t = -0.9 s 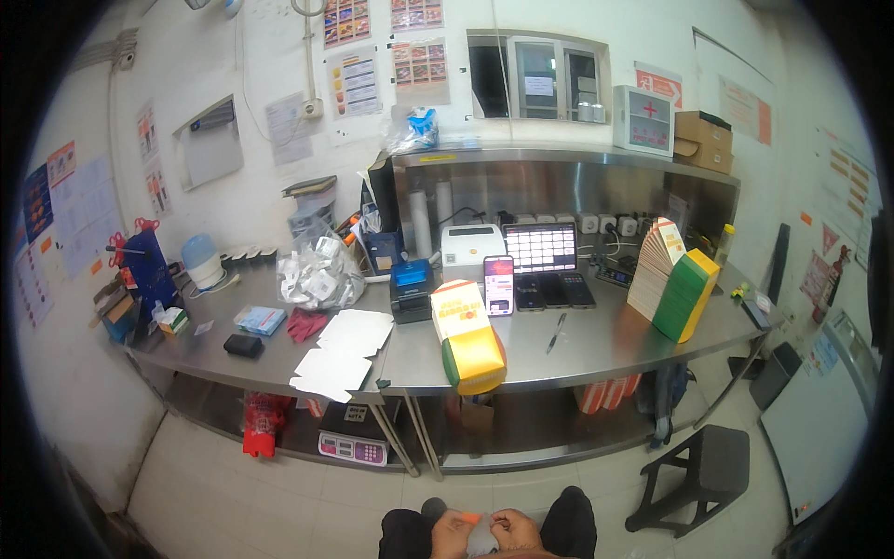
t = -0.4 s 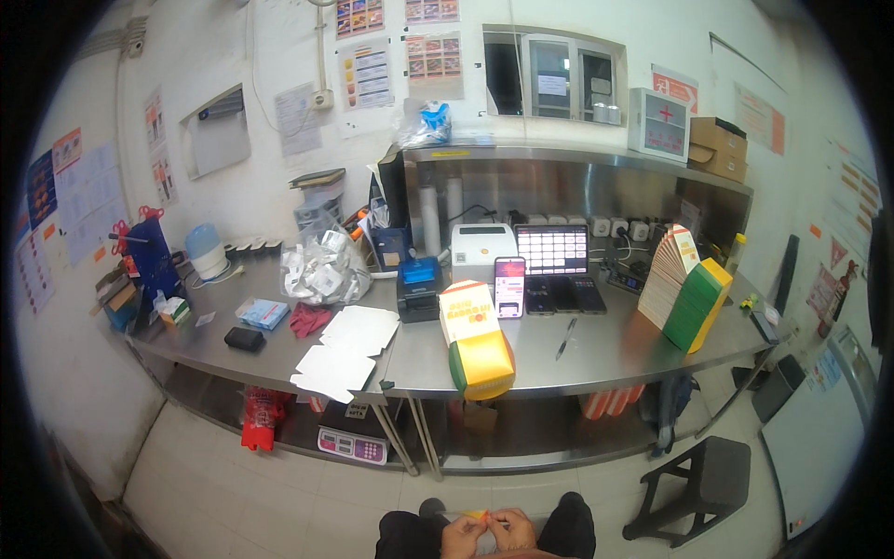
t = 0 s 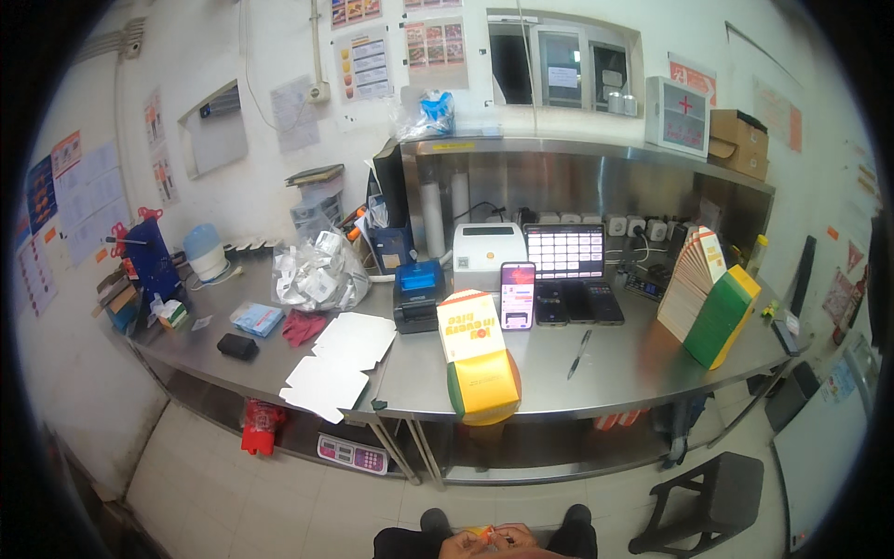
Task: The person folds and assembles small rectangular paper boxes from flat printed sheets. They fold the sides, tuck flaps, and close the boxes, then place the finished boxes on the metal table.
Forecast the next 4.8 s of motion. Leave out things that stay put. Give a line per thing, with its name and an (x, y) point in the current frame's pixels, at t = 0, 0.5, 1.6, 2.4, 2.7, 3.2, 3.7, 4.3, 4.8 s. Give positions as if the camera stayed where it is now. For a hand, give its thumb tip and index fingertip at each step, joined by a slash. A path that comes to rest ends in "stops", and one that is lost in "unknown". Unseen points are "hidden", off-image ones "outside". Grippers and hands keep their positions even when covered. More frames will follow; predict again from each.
printed paper box sheet: (483, 535) (491, 507) (446, 522) (465, 538) (443, 545) (431, 525) (449, 529) (490, 547) (473, 545)
left hand: (485, 532)/(490, 533) (490, 502)/(493, 500) (463, 527)/(461, 521) outside outside (466, 550)/(462, 543) (482, 547)/(485, 544) outside outside/(498, 555)
right hand: (493, 534)/(490, 530) (498, 515)/(495, 510) (468, 526)/(478, 516) (502, 550)/(494, 554) (479, 557)/outside (480, 539)/(474, 538) (494, 547)/(495, 543) outside outside

